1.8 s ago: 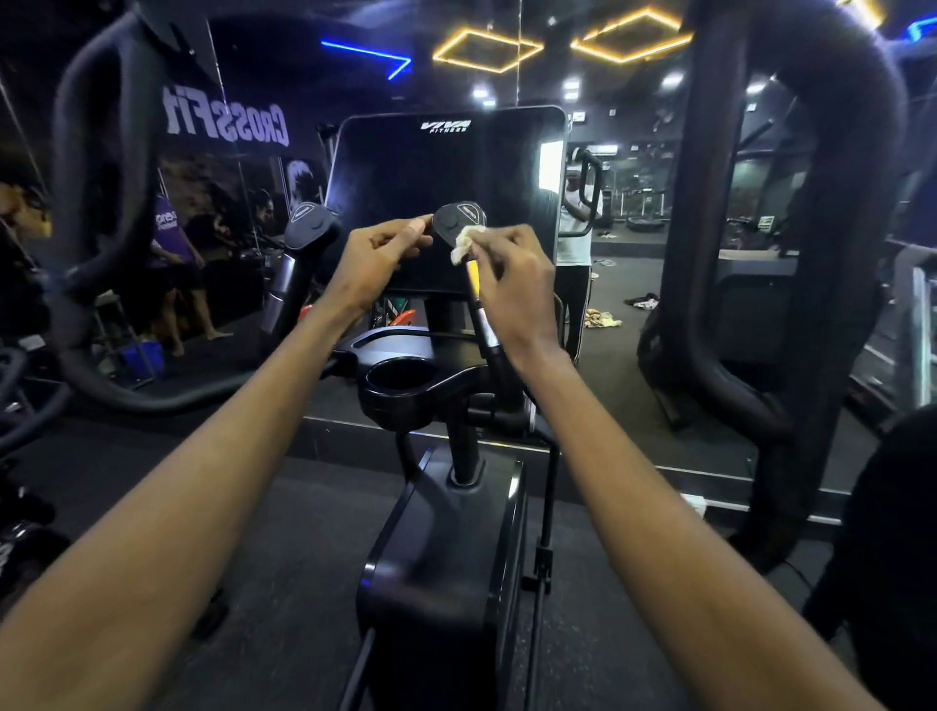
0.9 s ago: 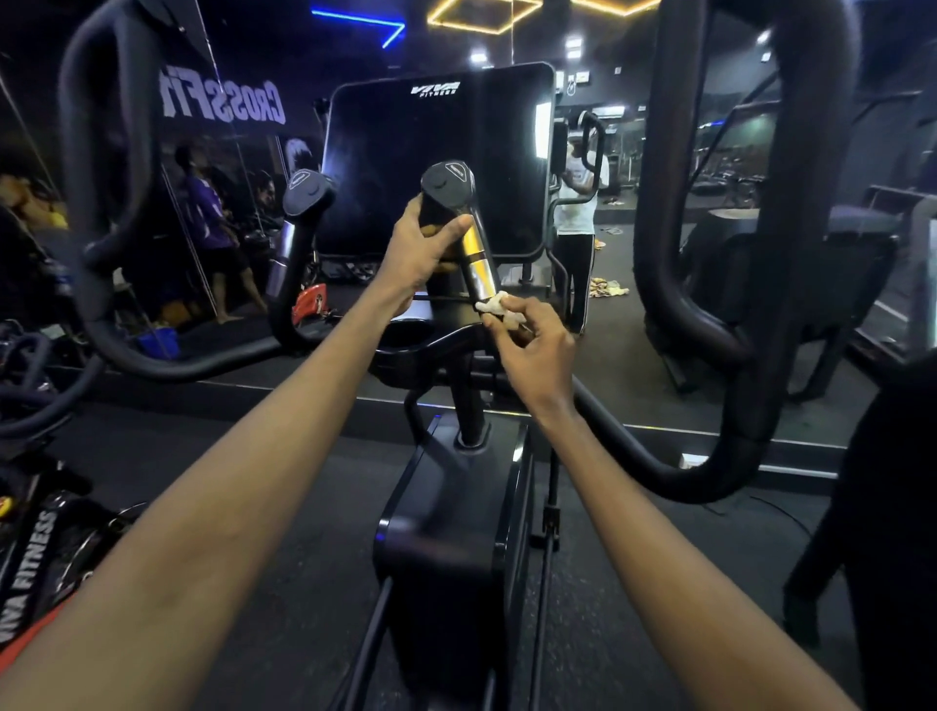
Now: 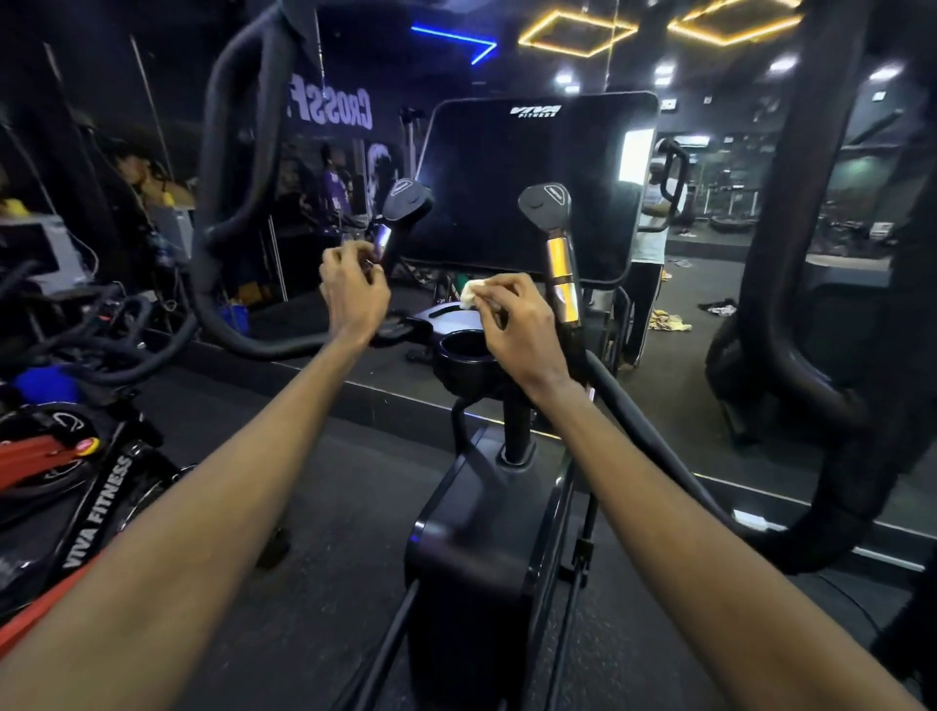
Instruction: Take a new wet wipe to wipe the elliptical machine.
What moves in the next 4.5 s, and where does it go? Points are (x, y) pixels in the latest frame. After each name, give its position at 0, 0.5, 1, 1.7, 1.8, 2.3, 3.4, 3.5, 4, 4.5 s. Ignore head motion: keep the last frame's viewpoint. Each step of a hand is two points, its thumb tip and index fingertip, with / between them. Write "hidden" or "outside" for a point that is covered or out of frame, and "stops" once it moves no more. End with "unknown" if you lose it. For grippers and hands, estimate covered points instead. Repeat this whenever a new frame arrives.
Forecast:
white wet wipe: (471, 293) (391, 201) (386, 203) (391, 223) (389, 224) (369, 254) (244, 249) (228, 239) (185, 254) (185, 265)
left hand: (376, 271)/(372, 254) (366, 281)/(366, 279) (365, 288)/(370, 288) (367, 287)/(370, 284) (366, 289)/(367, 283) (364, 316)/(358, 303) (212, 317)/(188, 304) (212, 321)/(187, 302) (212, 327)/(191, 301) (211, 333)/(193, 300)
right hand: (483, 303)/(476, 289) (407, 211)/(399, 209) (396, 213)/(390, 214) (401, 228)/(404, 227) (394, 235)/(395, 234) (380, 258)/(375, 253) (255, 250)/(247, 251) (232, 237)/(228, 241) (198, 254)/(198, 259) (206, 257)/(199, 265)

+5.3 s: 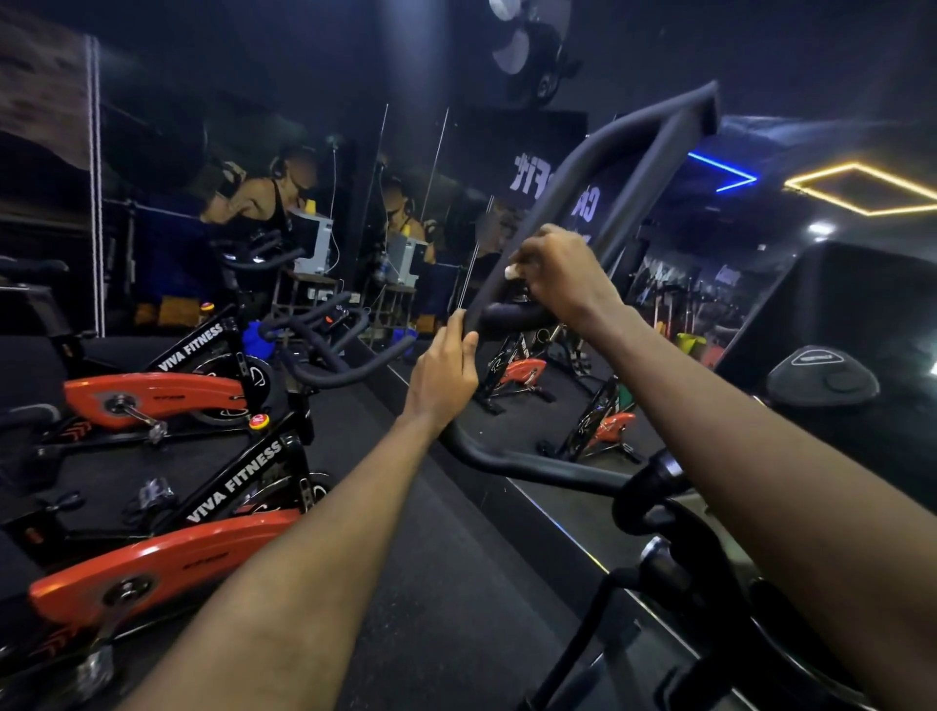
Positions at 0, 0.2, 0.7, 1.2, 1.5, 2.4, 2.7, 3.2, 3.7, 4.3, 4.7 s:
white wet wipe: (512, 271) (504, 260) (488, 262) (496, 262) (535, 268) (574, 265) (607, 233) (625, 209) (659, 164) (711, 94) (678, 110)
left hand: (472, 337)/(458, 313) (472, 335)/(456, 311) (472, 336)/(457, 311) (472, 337)/(456, 313) (470, 334)/(458, 308) (488, 290)/(487, 295) (492, 291)/(485, 282) (519, 307)/(500, 259) (605, 276)/(592, 218) (601, 277)/(592, 216) (598, 271)/(596, 218)
right hand: (522, 268)/(513, 264) (506, 260)/(503, 261) (491, 273)/(490, 274) (511, 262)/(503, 261) (544, 270)/(539, 271) (592, 283)/(575, 272) (609, 256)/(601, 251) (634, 231)/(618, 229) (670, 188)/(648, 190) (726, 124)/(703, 126) (702, 111)/(691, 114)

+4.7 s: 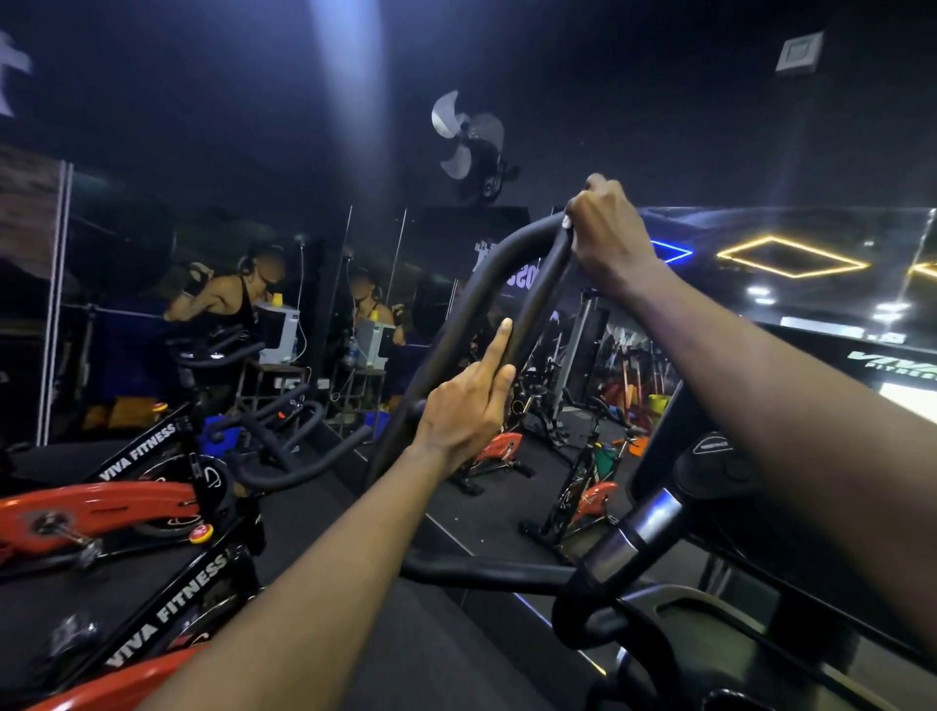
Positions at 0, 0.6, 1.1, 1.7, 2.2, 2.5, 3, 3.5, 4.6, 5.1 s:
white wet wipe: (567, 221) hidden hidden (440, 294) (442, 313) (430, 332) (427, 342) (422, 350) (848, 380) outside
left hand: (510, 368)/(502, 318) (422, 387)/(419, 345) (417, 389)/(407, 359) (410, 392)/(403, 373) (393, 422)/(392, 391) (392, 420)/(389, 388) (392, 421)/(390, 394) (392, 421)/(393, 408) (665, 434)/(681, 425) (839, 421)/(841, 411)
right hand: (586, 222)/(578, 223) (536, 258)/(524, 258) (495, 268)/(485, 267) (462, 304)/(451, 303) (448, 321)/(447, 324) (443, 342)/(435, 344) (448, 348)/(435, 346) (442, 361)/(432, 358) (890, 390)/(847, 383) outside

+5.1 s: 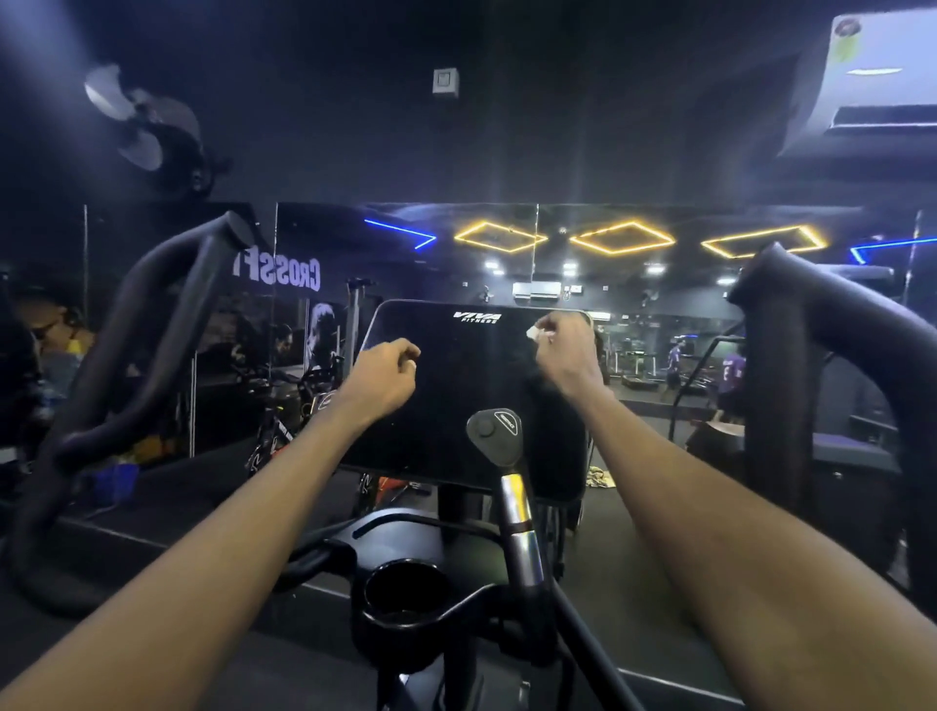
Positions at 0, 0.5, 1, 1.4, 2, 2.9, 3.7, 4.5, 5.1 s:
white wet wipe: (534, 333) (531, 357) (532, 351) (559, 317) (555, 320) (559, 408) (553, 484) (462, 451) (436, 449)
left hand: (407, 361)/(415, 354) (464, 414)/(446, 375) (471, 417)/(447, 368) (473, 419)/(446, 366) (473, 420)/(446, 365) (468, 424)/(450, 378) (470, 451)/(444, 405) (354, 447)/(356, 388) (339, 455)/(322, 388)
right hand: (549, 342)/(539, 335) (545, 391)/(526, 368) (515, 375)/(524, 354) (520, 342)/(557, 320) (517, 350)/(552, 324) (546, 450)/(561, 410) (569, 504)/(554, 483) (493, 481)/(476, 449) (448, 466)/(436, 454)

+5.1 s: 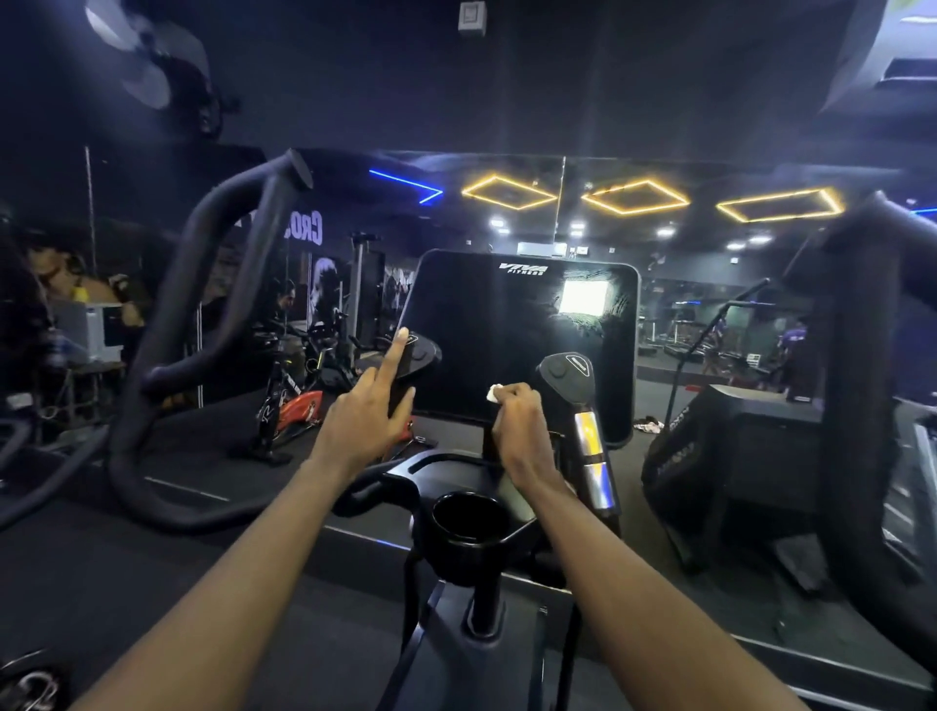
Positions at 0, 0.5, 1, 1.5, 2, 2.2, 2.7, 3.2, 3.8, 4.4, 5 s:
white wet wipe: (495, 393) (463, 399) (468, 399) (501, 371) (489, 311) (509, 276) (519, 261) (454, 339) (420, 388) (425, 372) (415, 334)
left hand: (414, 394)/(402, 329) (410, 394)/(396, 331) (409, 392)/(382, 361) (411, 391)/(385, 387) (452, 350)/(447, 324) (445, 349)/(434, 346) (444, 350)/(435, 345) (424, 334)/(435, 344) (420, 331)/(435, 341) (427, 334)/(436, 342) (427, 335)/(436, 342)
right hand: (507, 409)/(494, 398) (463, 442)/(475, 398) (452, 442)/(479, 395) (463, 410)/(508, 376) (459, 345)/(496, 313) (474, 303)/(515, 280) (483, 286)/(522, 268) (439, 371)/(459, 337) (418, 432)/(428, 395) (409, 407)/(432, 368) (398, 367)/(421, 333)

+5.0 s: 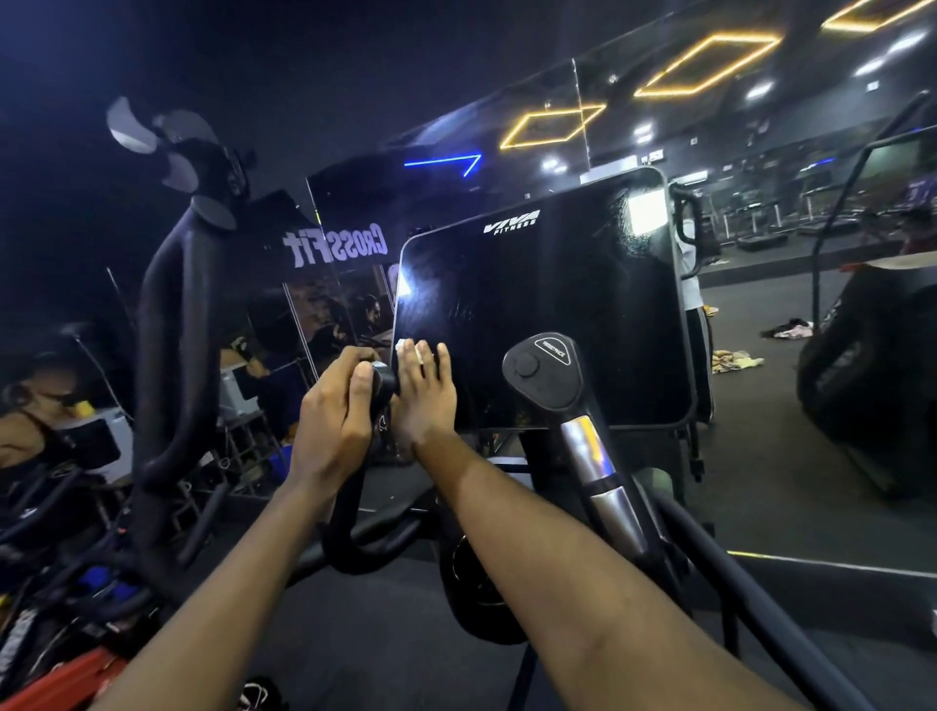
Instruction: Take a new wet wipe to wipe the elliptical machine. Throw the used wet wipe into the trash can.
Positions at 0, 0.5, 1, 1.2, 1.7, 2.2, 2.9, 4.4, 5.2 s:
white wet wipe: (401, 346) (407, 306) (412, 266) (413, 259) (429, 253) (440, 278) (461, 368) (449, 589) outside
left hand: (362, 363)/(384, 365) (375, 353)/(385, 383) (373, 355)/(369, 389) (374, 354)/(373, 386) (375, 377)/(376, 354) (372, 379)/(372, 353) (375, 382)/(364, 349) outside unknown
right hand: (392, 388)/(407, 343) (392, 345)/(415, 301) (400, 304)/(420, 267) (402, 297)/(419, 258) (421, 294)/(437, 250) (427, 320)/(447, 279) (451, 420)/(471, 369) (434, 610)/(459, 605) unknown

